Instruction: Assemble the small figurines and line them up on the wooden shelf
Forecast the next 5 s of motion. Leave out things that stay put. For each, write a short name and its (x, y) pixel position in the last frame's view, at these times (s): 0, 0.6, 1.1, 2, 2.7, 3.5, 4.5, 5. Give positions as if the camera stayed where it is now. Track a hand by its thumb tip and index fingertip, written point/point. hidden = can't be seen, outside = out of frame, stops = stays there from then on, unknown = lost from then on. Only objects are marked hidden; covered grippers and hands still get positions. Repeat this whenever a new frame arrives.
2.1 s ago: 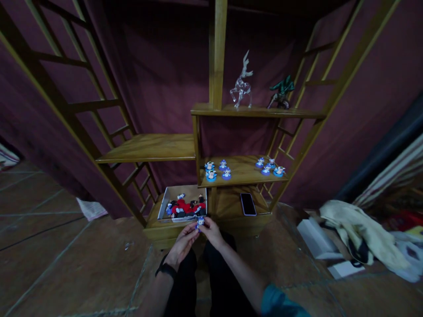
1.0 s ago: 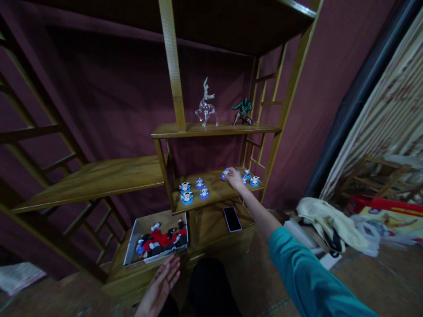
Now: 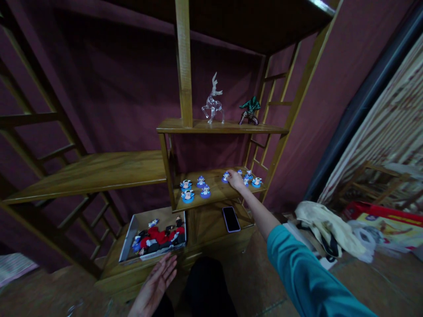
red and black figure: (155, 235) (155, 235) (155, 235) (140, 243) (144, 236) hidden (128, 237) (128, 237)
left hand: (167, 264)/(170, 253) (165, 267)/(169, 255) (155, 269)/(154, 263) (111, 241)/(106, 237) (119, 237)/(116, 234) (116, 236)/(113, 233) (123, 231)/(119, 230) (151, 234)/(156, 232)
right hand: (228, 178)/(225, 173) (242, 170)/(238, 165) (206, 244)/(202, 241) (150, 237)/(143, 237) (153, 234)/(152, 234) (141, 243)/(137, 242) (137, 253)/(135, 251) (140, 239)/(140, 236)

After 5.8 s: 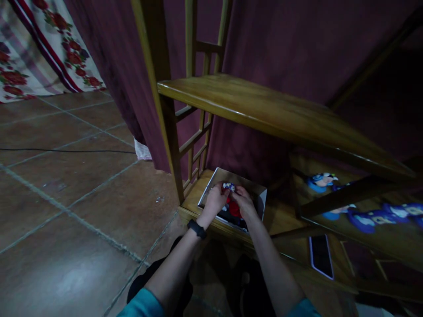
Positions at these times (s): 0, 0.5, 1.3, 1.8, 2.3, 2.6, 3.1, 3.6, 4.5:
small white and purple figurine: (229, 187) (214, 178) (211, 176) (212, 178) (213, 178) (214, 178) (215, 179) (218, 181) (234, 186)
round purple figurine base: hidden hidden hidden hidden hidden hidden hidden (238, 214) (233, 197)
red and black figure: (233, 208) (233, 208) (232, 198) stops
left hand: (230, 192)/(230, 186) (216, 182)/(214, 179) (209, 177)/(210, 175) (210, 177)/(211, 175) (210, 178)/(211, 176) (210, 178)/(211, 176) (212, 179)/(213, 177) (215, 180)/(216, 178) (232, 188)/(228, 189)
right hand: (230, 192)/(231, 187) (236, 189)/(234, 182) (240, 195)/(233, 194) (238, 208)/(229, 205) (243, 220)/(234, 223) (241, 219)/(234, 211) (243, 223)/(234, 213) (242, 215)/(239, 213) (235, 197)/(236, 197)

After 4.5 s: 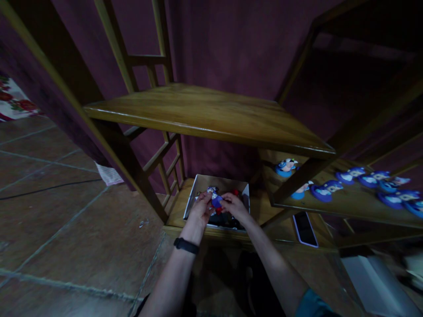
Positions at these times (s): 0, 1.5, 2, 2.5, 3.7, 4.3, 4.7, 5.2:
small white and purple figurine: (213, 191) (224, 194) (224, 194) (225, 191) hidden hidden hidden (227, 192)
round purple figurine base: (217, 202) (216, 206) (216, 199) (217, 191) (220, 190) (222, 190) (224, 190) (220, 190)
left hand: (213, 193)/(210, 195) (218, 203)/(215, 196) (219, 201)/(218, 193) (223, 196)/(220, 193) (221, 202)/(223, 191) (221, 202)/(223, 191) (223, 202)/(225, 190) (222, 194)/(223, 193)
right hand: (219, 201)/(220, 200) (226, 193)/(226, 189) (226, 193)/(226, 189) (226, 193)/(227, 187) (225, 199)/(227, 191) (225, 200)/(227, 191) (226, 199)/(228, 190) (226, 196)/(225, 189)

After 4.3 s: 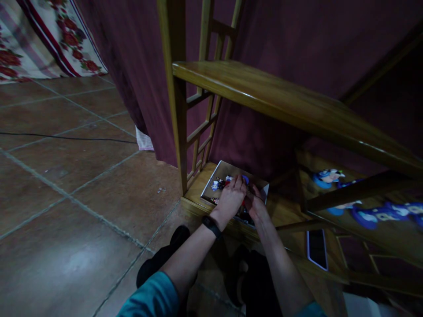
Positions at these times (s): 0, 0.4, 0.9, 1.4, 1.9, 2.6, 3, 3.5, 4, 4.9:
round purple figurine base: (245, 180) (247, 181) (242, 180) (243, 181) (243, 182) (244, 181) (244, 182) (241, 183) (240, 183) (239, 188)
left hand: (242, 191)/(246, 181) (243, 192)/(248, 181) (244, 184)/(245, 183) (246, 184)/(243, 183) (245, 183)/(242, 182) (247, 183)/(243, 183) (246, 185)/(243, 183) (243, 186)/(242, 185) (242, 186)/(240, 188) (240, 189)/(237, 187)
right hand: (245, 191)/(249, 183) (247, 190)/(250, 182) (247, 187)/(247, 181) (248, 187)/(248, 181) (248, 187)/(249, 181) (249, 187)/(248, 180) (248, 188)/(247, 181) (247, 190)/(243, 182) (244, 189)/(242, 180) (242, 191)/(239, 186)

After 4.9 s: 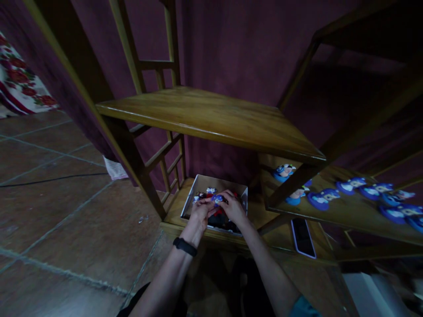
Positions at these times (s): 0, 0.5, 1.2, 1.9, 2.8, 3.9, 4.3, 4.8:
small white and purple figurine: (219, 199) (214, 196) (214, 192) (214, 192) (214, 193) (214, 194) stops
left hand: (217, 201)/(214, 200) (214, 200)/(212, 197) (213, 195)/(209, 191) (215, 194)/(214, 192) (211, 195)/(210, 194) (213, 196)/(212, 194) (214, 198)/(211, 195) (212, 200)/(210, 198)

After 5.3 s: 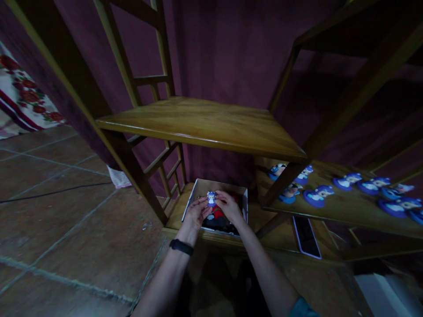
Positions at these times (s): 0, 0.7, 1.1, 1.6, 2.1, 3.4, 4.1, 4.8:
small white and purple figurine: (211, 197) (210, 196) (208, 197) (210, 202) (221, 249) outside outside (357, 284)
round purple figurine base: (211, 203) (210, 203) (209, 204) (212, 206) (226, 260) outside outside (367, 306)
left hand: (209, 202)/(207, 200) (207, 202)/(207, 199) (207, 202)/(206, 199) (208, 206)/(206, 201) (217, 260)/(213, 242) outside outside outside/(349, 295)
right hand: (216, 202)/(216, 193) (215, 202)/(211, 201) (215, 203)/(210, 201) (216, 210)/(212, 201) (229, 272)/(227, 243) outside outside outside/(354, 278)

